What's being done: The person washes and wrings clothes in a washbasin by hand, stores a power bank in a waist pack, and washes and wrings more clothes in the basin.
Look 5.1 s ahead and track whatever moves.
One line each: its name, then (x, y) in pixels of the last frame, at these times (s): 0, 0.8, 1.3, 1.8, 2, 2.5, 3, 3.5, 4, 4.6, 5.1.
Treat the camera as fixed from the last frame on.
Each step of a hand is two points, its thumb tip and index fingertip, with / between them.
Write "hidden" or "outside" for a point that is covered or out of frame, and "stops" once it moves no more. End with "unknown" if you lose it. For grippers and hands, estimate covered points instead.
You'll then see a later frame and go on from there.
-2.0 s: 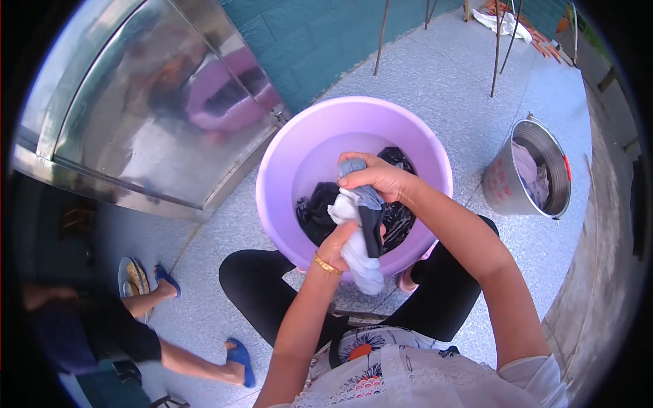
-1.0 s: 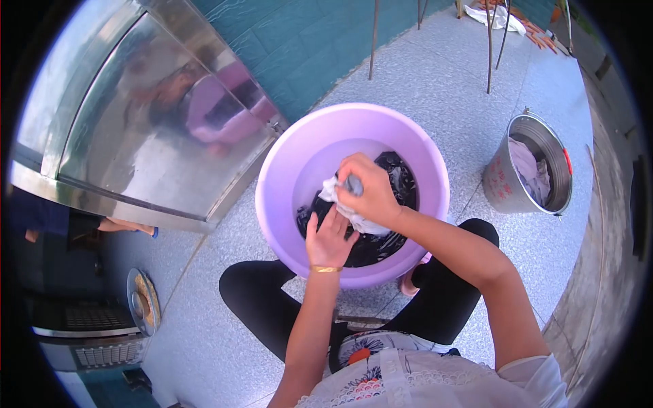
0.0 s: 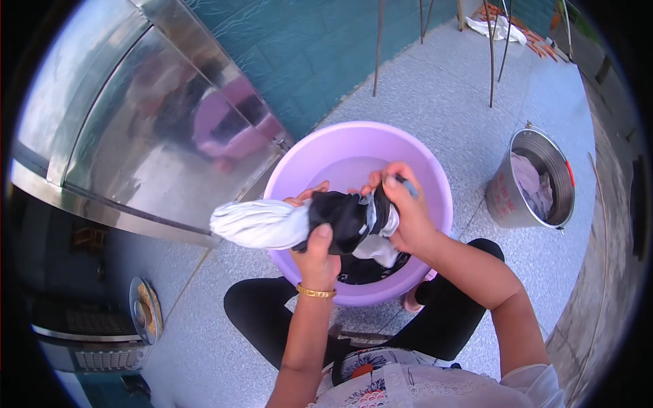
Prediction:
white shirt with black and grey panels: (321, 221) (371, 271) (364, 262) (294, 195) (309, 173) (342, 143) (335, 203) (333, 180) (372, 133) (382, 145) (458, 140)
left hand: (330, 228)/(305, 199) (394, 289)/(401, 281) (378, 280)/(387, 273) (269, 171)/(280, 167) (297, 164)/(316, 155) (304, 157)/(316, 141) (275, 139)/(294, 133) (263, 149)/(302, 135) (219, 146)/(228, 137) (290, 94)/(294, 95) (343, 108)/(347, 96)
right hand: (386, 190)/(390, 184) (348, 228)/(339, 233) (347, 223)/(346, 225) (357, 227)/(353, 212) (358, 199)/(359, 162) (426, 117)/(431, 100) (370, 172)/(370, 180) (381, 150)/(375, 149) (506, 66)/(498, 69) (461, 82)/(466, 70) (507, 70)/(497, 55)

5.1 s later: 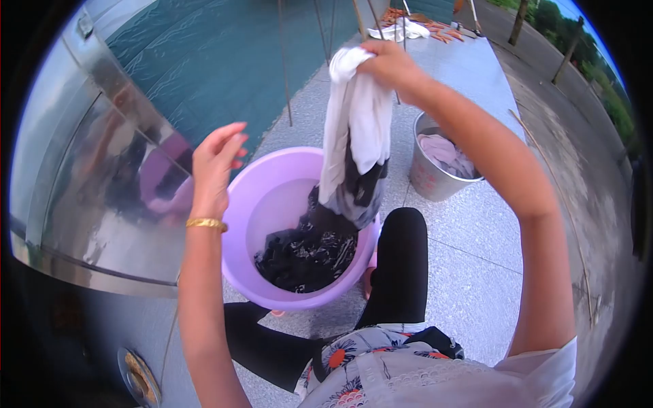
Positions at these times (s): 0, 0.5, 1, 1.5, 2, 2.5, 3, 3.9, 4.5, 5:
white shirt with black and grey panels: (355, 138) (462, 108) (453, 151) stops
black and white wavy-striped garment: (329, 260) (329, 260) (329, 260) (329, 260) (329, 260) (319, 259) (293, 249) (257, 198) (250, 218) (219, 236)
black floral garment: (326, 219) (326, 219) (326, 219) (326, 219) (315, 212) (312, 203) (312, 203) (312, 203) (329, 222) (290, 208)
plain black garment: (286, 263) (286, 263) (286, 263) (277, 251) (281, 243) (272, 224) (286, 243) stops
left hand: (241, 135)/(244, 128) (226, 186)/(229, 181) (268, 233)/(262, 224) (307, 292)/(297, 270) (275, 242)/(276, 240) (257, 240)/(255, 233) (302, 268)/(299, 251) (244, 209)/(239, 198) (221, 214)/(216, 212) (197, 218)/(192, 215)
right hand: (355, 68)/(351, 60) (476, 62)/(477, 50) (378, 157)/(370, 147) (326, 238)/(320, 228) (304, 205)/(306, 203) (327, 278)/(319, 267) (303, 249)/(297, 246) (286, 161)/(284, 157) (330, 244)/(328, 234) (303, 187)/(298, 184)

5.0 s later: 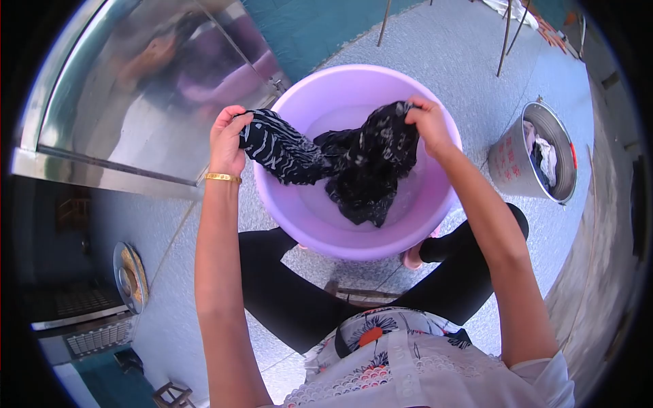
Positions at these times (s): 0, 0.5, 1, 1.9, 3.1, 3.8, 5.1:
black and white wavy-striped garment: (281, 149) (271, 159) (279, 160) (284, 156) (277, 152) hidden (302, 158)
black floral garment: (386, 141) (394, 107) (369, 110) (357, 200) (358, 204) stops
light grey underwear: hidden hidden hidden (394, 162) (394, 162) (394, 162) (392, 199)
left hand: (251, 115)/(244, 110) (255, 126)/(245, 117) (263, 123)/(255, 114) (258, 120)/(253, 114) (245, 122)/(240, 118) unknown
right hand: (405, 120)/(399, 113) (435, 68)/(432, 60) (439, 60)/(425, 35) (383, 196)/(370, 180) (377, 215)/(380, 210) (381, 219)/(374, 211) (392, 210)/(383, 209)

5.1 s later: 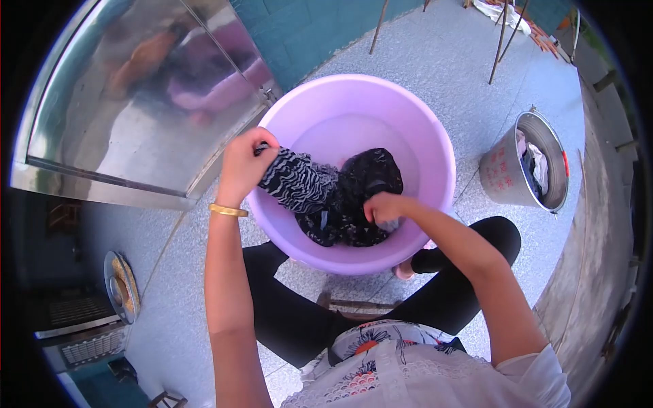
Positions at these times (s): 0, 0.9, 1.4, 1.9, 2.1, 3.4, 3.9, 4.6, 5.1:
light grey underwear: (388, 220) (389, 172) (382, 167) (367, 156) (361, 160) (340, 191) (357, 190) (403, 161) (345, 125)
left hand: (275, 153)/(273, 143) (370, 170)/(370, 173) (356, 154)/(362, 153) (294, 168)/(293, 161) (278, 174)/(281, 165) (330, 150)/(343, 171) (307, 191)/(307, 182) (355, 132)/(357, 131) (340, 140)/(339, 131)
right hand: (385, 224)/(376, 223) (412, 138)/(401, 125) (379, 155)/(378, 160) (415, 112)/(410, 110) (410, 115)/(410, 114) (352, 200)/(344, 186) (358, 159)/(356, 162) (429, 140)/(424, 138) (466, 222)/(464, 217)

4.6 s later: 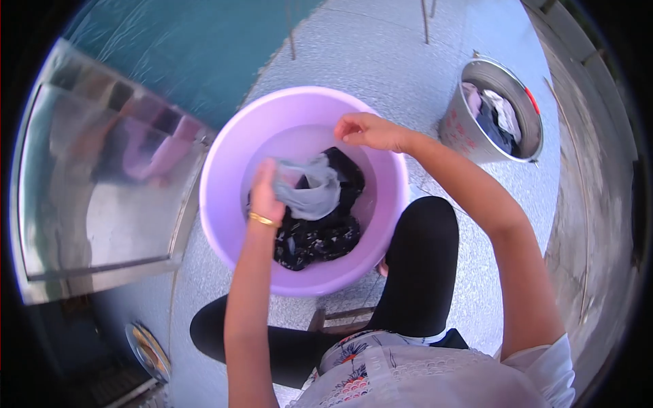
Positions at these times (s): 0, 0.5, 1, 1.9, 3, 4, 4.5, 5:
light grey underwear: (309, 189) (267, 160) (289, 165) (303, 211) (303, 246) (319, 248) (327, 239) (321, 244)
left hand: (272, 164)/(277, 160) (285, 161)/(281, 151) (297, 169)/(297, 172) (249, 186)/(297, 182) (267, 242)/(285, 237) (285, 229)/(300, 222) (275, 222)/(288, 219) (269, 226)/(272, 227)
right hand: (349, 143)/(344, 141) (436, 201)/(433, 197) (403, 208)/(404, 205) (314, 156)/(313, 159) (281, 256)/(296, 253) (290, 217)/(300, 222) (282, 247)/(291, 246) (281, 252)/(287, 251)

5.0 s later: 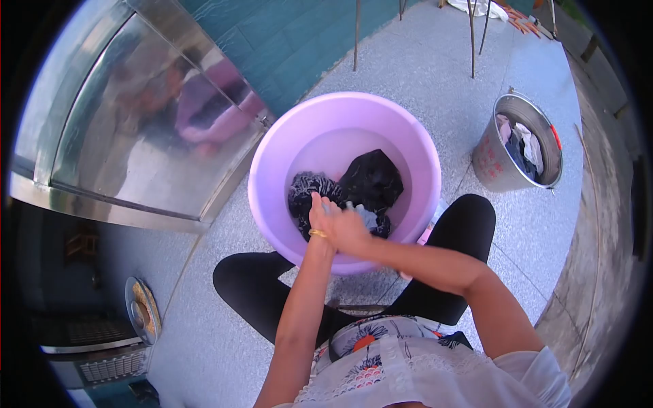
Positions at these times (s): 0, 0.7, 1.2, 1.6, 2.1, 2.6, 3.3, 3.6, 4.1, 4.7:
light grey underwear: (362, 217) (364, 214) (363, 218) (361, 211) (346, 222) (355, 212) (361, 211) (365, 206) (353, 208) (353, 222)
left hand: (319, 194)/(324, 194) (327, 192)/(339, 191) (321, 192)/(328, 200) (320, 191)/(329, 195) (330, 183)/(339, 190) (339, 187)/(349, 185) (330, 182)/(335, 192) (324, 181)/(330, 191) (329, 194)/(343, 194) (331, 198)/(344, 199)
right hand: (326, 216)/(331, 217) (330, 208)/(337, 211) (323, 212)/(330, 213) (326, 210)/(335, 215) (332, 197)/(339, 199) (340, 177)/(345, 182) (329, 205)/(335, 207) (331, 206)/(336, 208) (349, 159)/(346, 172) (329, 195)/(339, 199)

